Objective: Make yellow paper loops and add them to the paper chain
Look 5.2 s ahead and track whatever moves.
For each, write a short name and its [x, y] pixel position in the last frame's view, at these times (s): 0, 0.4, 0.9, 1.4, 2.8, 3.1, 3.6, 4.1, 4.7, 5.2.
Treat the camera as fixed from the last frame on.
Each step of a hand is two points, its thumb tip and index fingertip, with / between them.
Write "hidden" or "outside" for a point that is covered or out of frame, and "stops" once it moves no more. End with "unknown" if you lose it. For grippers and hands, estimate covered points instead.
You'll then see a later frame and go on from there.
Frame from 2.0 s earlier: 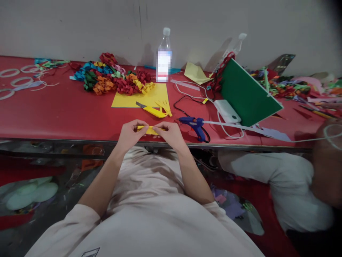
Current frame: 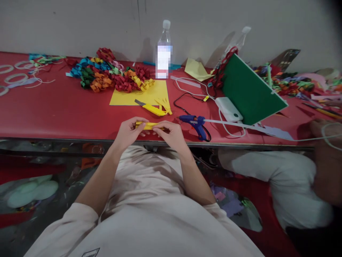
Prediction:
left hand: [149, 125]/[148, 122] [151, 126]/[148, 123] [150, 126]/[150, 124] [150, 125]/[149, 124] [151, 127]/[149, 124] [151, 126]/[149, 124] [151, 125]/[149, 125] [149, 127]/[149, 128] [150, 128]/[149, 128] [143, 128]/[147, 125]

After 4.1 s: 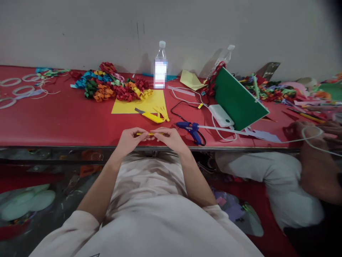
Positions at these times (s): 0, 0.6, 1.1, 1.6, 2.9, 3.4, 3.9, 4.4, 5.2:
blue hot glue gun: [190, 129] [190, 129] [190, 129] [190, 129] [186, 128] [167, 133] [162, 135] [160, 136] [169, 130]
left hand: [149, 134]/[148, 134] [150, 134]/[149, 135] [143, 135]/[147, 132] [142, 132]/[142, 132] [146, 136]/[150, 134] [145, 137]/[150, 133] [141, 138]/[144, 135] stops
right hand: [154, 136]/[150, 132] [152, 134]/[149, 135] [155, 134]/[150, 133] [159, 130]/[157, 130] [184, 133]/[185, 133] [166, 140]/[169, 143] [162, 141]/[165, 144] [160, 142]/[164, 144] [168, 136]/[174, 141]

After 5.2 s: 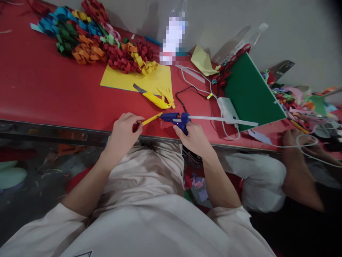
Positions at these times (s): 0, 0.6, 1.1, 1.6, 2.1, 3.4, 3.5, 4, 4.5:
folded yellow paper strip: [151, 119] [151, 119] [150, 119] [151, 121] [147, 122] [153, 123] [153, 125] [150, 126] [152, 116]
blue hot glue gun: [177, 119] [172, 121] [179, 125] [197, 120] stops
left hand: [140, 124]/[145, 121] [140, 125]/[144, 122] [138, 122]/[143, 121] [133, 130]/[142, 123] [132, 132]/[142, 122] [139, 134]/[148, 124] [138, 134]/[146, 128] [145, 124]/[142, 122] [148, 115]/[147, 113]
right hand: [174, 126]/[179, 133] [170, 129]/[174, 135] [177, 132]/[175, 129] [192, 126]/[194, 126] [145, 136]/[145, 121] [162, 132]/[164, 120] [161, 132]/[164, 121] [160, 129]/[155, 127] [159, 117]/[156, 112]

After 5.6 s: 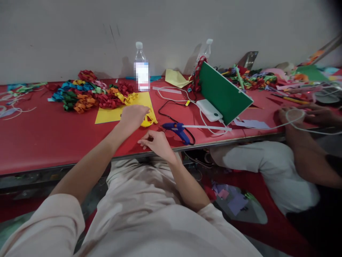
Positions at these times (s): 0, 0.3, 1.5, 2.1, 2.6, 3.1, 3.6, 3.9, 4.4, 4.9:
folded yellow paper strip: hidden hidden hidden [135, 127] [126, 131] [134, 137] [127, 144] [128, 142] [127, 147] [139, 138]
yellow utility knife: [145, 122] [143, 122] [85, 129] stops
yellow paper chain: [128, 98] [128, 98] [120, 92] [120, 93] [112, 115] [116, 118] stops
left hand: [145, 112]/[147, 113] [143, 121]/[145, 119] [139, 95]/[138, 91] [123, 94]/[120, 85] [116, 133]/[114, 125] [127, 150]/[129, 139] [128, 160]/[134, 160] [124, 148]/[132, 144] [122, 149]/[130, 155] [121, 148]/[131, 143]
right hand: [136, 140]/[142, 142] [144, 136]/[141, 140] [135, 131]/[135, 131] [143, 133]/[139, 130] [142, 134]/[138, 133] [145, 130]/[142, 131] [123, 131]/[126, 134] [130, 141]/[130, 143] [138, 145]/[134, 148] [147, 149]/[146, 152]

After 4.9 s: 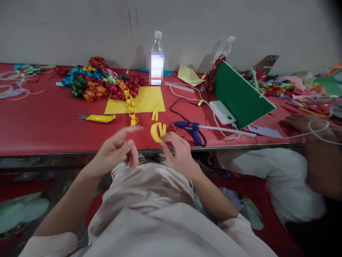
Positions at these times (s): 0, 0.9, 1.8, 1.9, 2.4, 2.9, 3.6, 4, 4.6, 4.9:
folded yellow paper strip: [154, 133] [136, 129] [139, 128] [143, 126] [143, 125] [141, 128] [137, 126] [137, 127] [131, 127] [131, 128]
blue hot glue gun: [190, 128] [190, 128] [190, 128] [190, 128] [190, 128] [190, 128] [190, 128] [190, 128] [190, 127] [183, 126]
yellow paper chain: [131, 109] [122, 109] [125, 108] [124, 109] [124, 109] [127, 108] [127, 107] [128, 106] [126, 107] [124, 107]
left hand: [137, 141]/[144, 137] [127, 131]/[125, 120] [128, 128]/[126, 121] [130, 128]/[126, 121] [133, 128]/[128, 119] [140, 130]/[136, 123] [137, 128]/[136, 121] [138, 128]/[137, 123] [128, 127]/[127, 122] [127, 128]/[127, 122]
right hand: [162, 145]/[160, 148] [152, 133]/[142, 132] [144, 129]/[140, 124] [144, 127]/[146, 123] [143, 127]/[141, 121] [149, 126]/[140, 115] [143, 128]/[138, 126] [142, 130]/[139, 131] [190, 133]/[197, 126] [174, 132]/[174, 131]

